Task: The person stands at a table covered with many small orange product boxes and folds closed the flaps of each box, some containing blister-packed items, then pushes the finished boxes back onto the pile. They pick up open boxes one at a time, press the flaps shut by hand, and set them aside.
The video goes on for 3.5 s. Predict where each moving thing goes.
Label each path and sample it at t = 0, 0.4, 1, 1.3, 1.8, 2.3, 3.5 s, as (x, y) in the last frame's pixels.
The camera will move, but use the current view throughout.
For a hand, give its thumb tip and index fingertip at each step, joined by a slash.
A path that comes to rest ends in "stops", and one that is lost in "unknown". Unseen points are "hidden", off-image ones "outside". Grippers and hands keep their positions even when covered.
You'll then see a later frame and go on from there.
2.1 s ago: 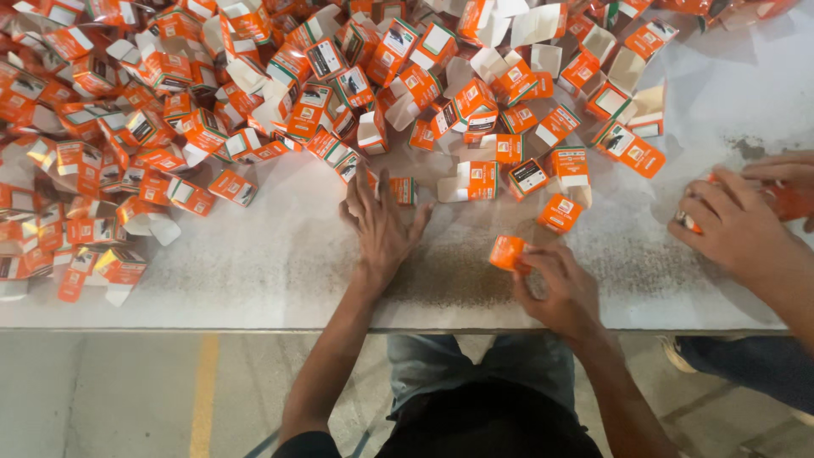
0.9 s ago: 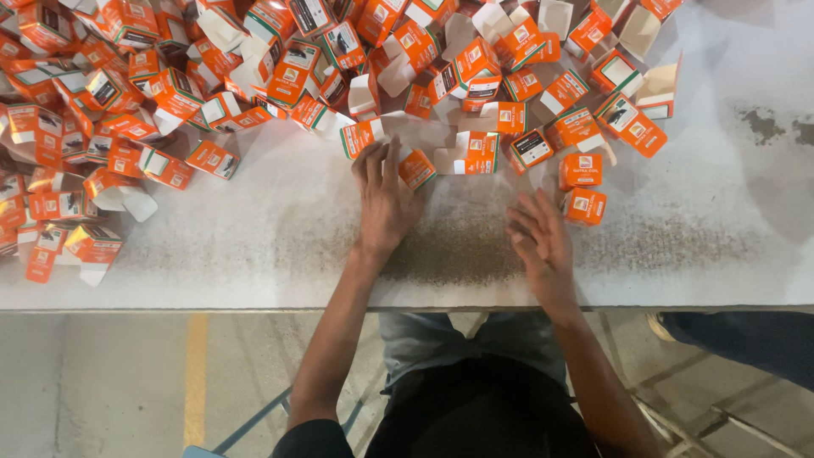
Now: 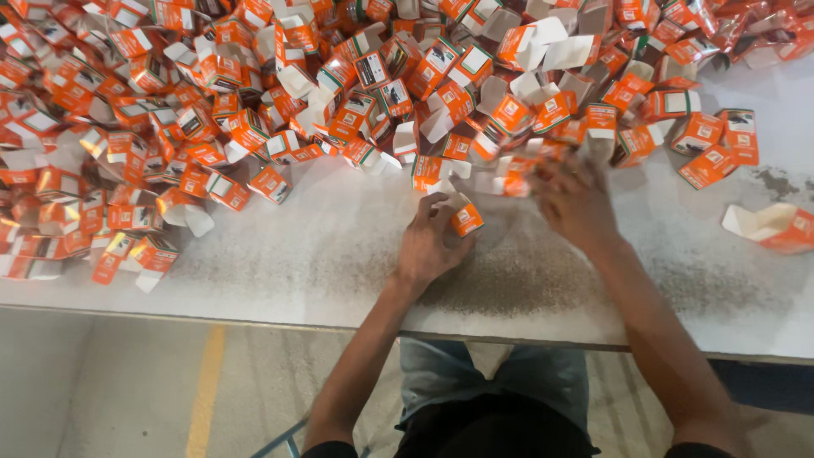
small orange box: (464, 216) (499, 240) (493, 232) (452, 195) (421, 178) (443, 185) (447, 197)
left hand: (472, 237)/(459, 204) (501, 268)/(498, 238) (497, 253)/(496, 230) (464, 211)/(455, 186) (435, 190)/(429, 168) (453, 204)/(450, 187) (463, 220)/(452, 198)
right hand: (553, 196)/(537, 171) (584, 188)/(593, 160) (581, 178)/(577, 162) (503, 210)/(486, 194) (511, 167)/(508, 135) (600, 89)/(606, 68) (462, 45)/outside

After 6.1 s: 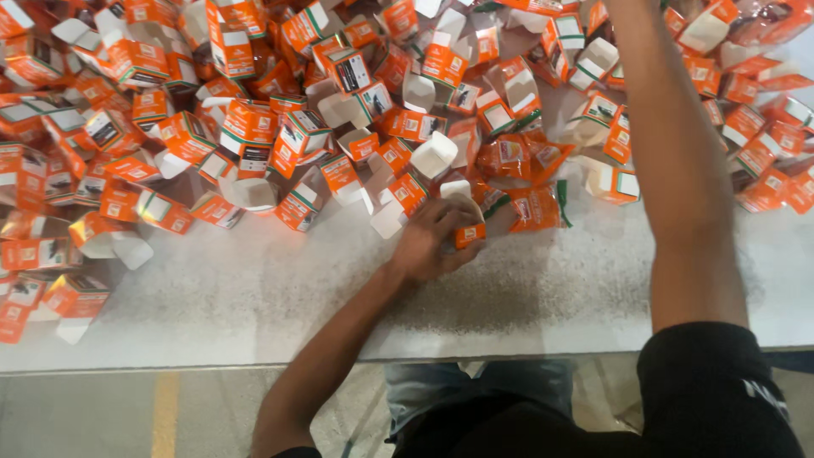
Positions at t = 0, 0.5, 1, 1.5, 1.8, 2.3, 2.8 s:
small orange box: (467, 225) (478, 241) (442, 218) (402, 205) (407, 198) (407, 204) (393, 202)
bunch of open orange boxes: hidden hidden (492, 231) (466, 261) (468, 277) (593, 302) hidden
left hand: (479, 244)/(473, 223) (483, 259)/(482, 239) (459, 236)/(451, 212) (420, 211)/(404, 195) (428, 209)/(416, 193) (420, 215)/(412, 205) (411, 215)/(401, 205)

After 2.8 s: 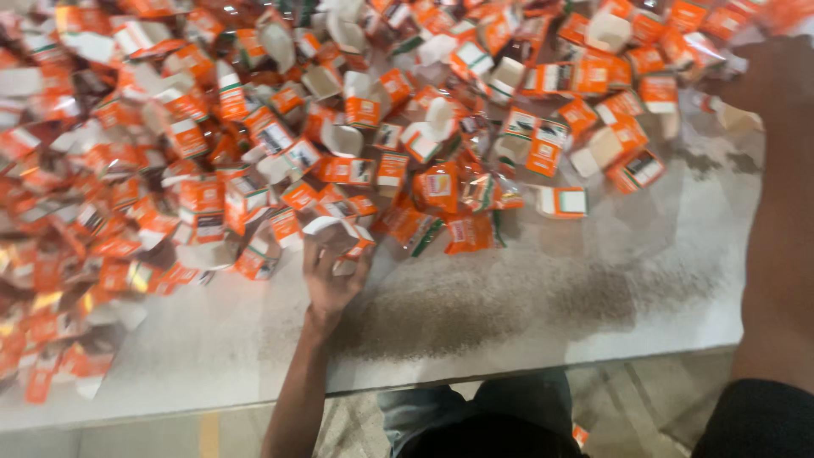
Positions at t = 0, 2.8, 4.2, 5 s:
small orange box: (346, 239) (424, 261) (459, 286) (455, 284)
bunch of orange plastic packets: hidden (508, 71) (482, 142) (482, 142)
left hand: (368, 249)/(352, 241) (441, 279)/(434, 268) (475, 307)/(470, 299) (471, 305)/(457, 275)
right hand: (677, 79)/(734, 50) (513, 92)/(508, 46) (438, 403)/(445, 368) (572, 319)/(548, 314)

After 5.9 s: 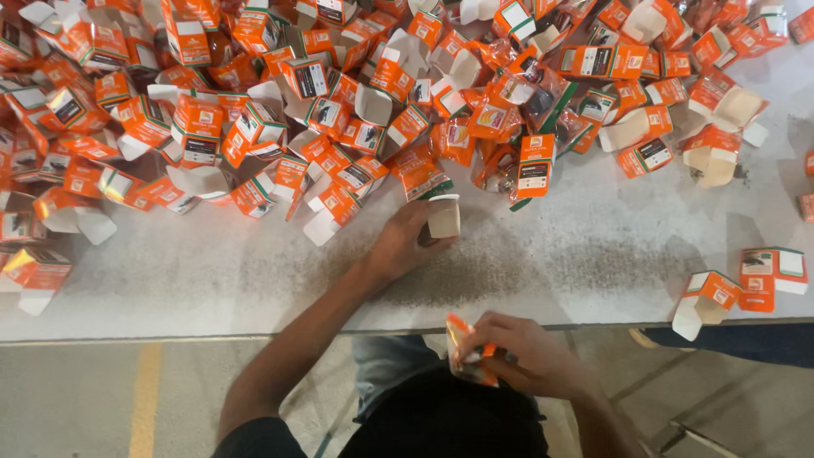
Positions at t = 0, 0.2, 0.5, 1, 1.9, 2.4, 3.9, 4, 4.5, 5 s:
small orange box: (443, 219) (461, 232) (459, 240) (454, 249) (448, 240) (455, 232) (451, 220) (451, 221) (453, 220) (643, 215)
small orange box: (708, 296) (708, 296) (708, 296) (708, 296) (708, 296) (708, 296) (708, 296) (708, 296) (708, 296) (613, 296)
orange plastic packet: (468, 350) (489, 247) (462, 247) (451, 255) hidden hidden hidden hidden hidden hidden
left hand: (452, 241)/(445, 202) (462, 260)/(464, 207) (457, 270)/(468, 205) (451, 271)/(467, 212) (453, 269)/(458, 215) (455, 253)/(436, 215) (441, 240)/(445, 216) (441, 241)/(444, 220) (445, 251)/(451, 234) (429, 237)/(443, 216)
right hand: (476, 344)/(462, 332) (492, 268)/(508, 238) (463, 275)/(473, 239) (460, 246)/(466, 235) (458, 250)/(462, 234) (441, 272)/(459, 236) (458, 237)/(454, 219) (459, 234)/(455, 221) (464, 253)/(463, 243) (633, 277)/(673, 253)

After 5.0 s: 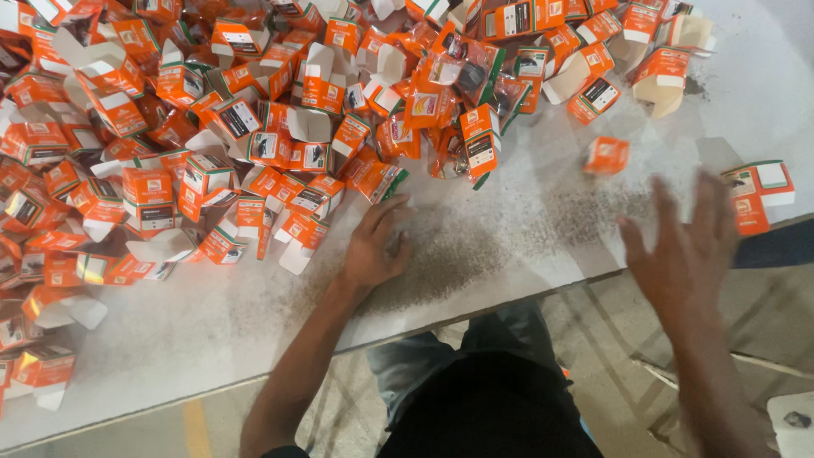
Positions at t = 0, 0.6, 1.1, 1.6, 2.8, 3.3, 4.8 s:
small orange box: (607, 155) (702, 94) stops
small orange box: (573, 258) (476, 275) (310, 217) (405, 216) (398, 220) (403, 214) (401, 208)
orange plastic packet: (375, 176) (375, 176) (369, 177) (468, 235) (417, 216) (425, 207) hidden
left hand: (403, 235)/(410, 211) (459, 295)/(463, 260) (366, 217)/(333, 182) (419, 242)/(413, 193) (433, 240)/(419, 201) (431, 230)/(403, 193) (420, 223)/(418, 213)
right hand: (612, 219)/(643, 186) (495, 259)/(506, 210) (389, 208)/(373, 167) (470, 252)/(462, 221) (421, 232)/(423, 193) (426, 247)/(427, 198) (435, 219)/(431, 211)

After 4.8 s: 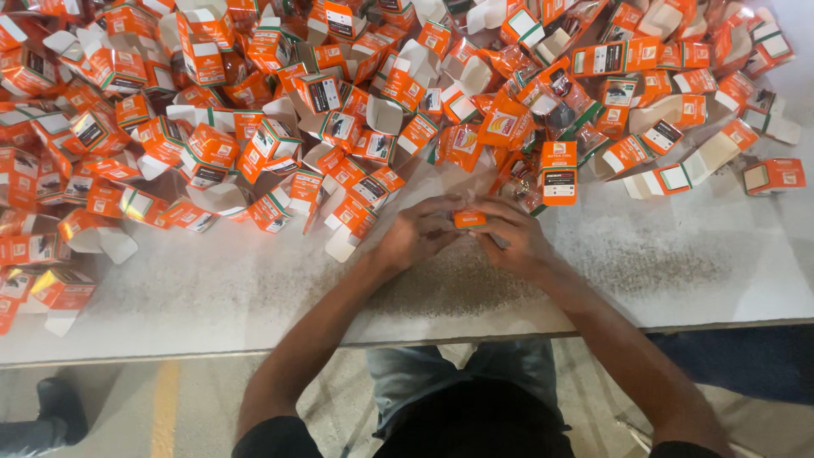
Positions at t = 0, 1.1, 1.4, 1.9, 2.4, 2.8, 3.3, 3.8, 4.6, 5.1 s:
small orange box: (468, 219) (465, 224) (463, 229) (463, 225) (465, 229) (464, 230) (466, 229) (564, 269) (749, 172) (749, 172)
orange box with black label: (558, 173) (558, 173) (558, 173) (558, 173) (558, 173) (558, 173) (558, 173) (558, 173) (470, 261) (470, 242)
orange plastic packet: (519, 181) (519, 181) (519, 181) (519, 181) (519, 181) (519, 181) (519, 181) (519, 181) (519, 181) (496, 299)
left hand: (459, 237)/(461, 227) (455, 245)/(454, 231) (456, 248)/(455, 234) (449, 246)/(453, 234) (447, 255)/(454, 243) (451, 258)/(452, 241) (449, 257)/(454, 239) (454, 151)/(475, 103) (472, 275)/(470, 222) (460, 268)/(458, 221)
right hand: (476, 237)/(476, 228) (471, 237)/(466, 225) (474, 239)/(466, 227) (478, 240)/(468, 230) (471, 250)/(465, 239) (474, 244)/(465, 235) (476, 255)/(470, 248) (554, 279)/(553, 262) (499, 254)/(515, 213) (490, 296)/(481, 279)

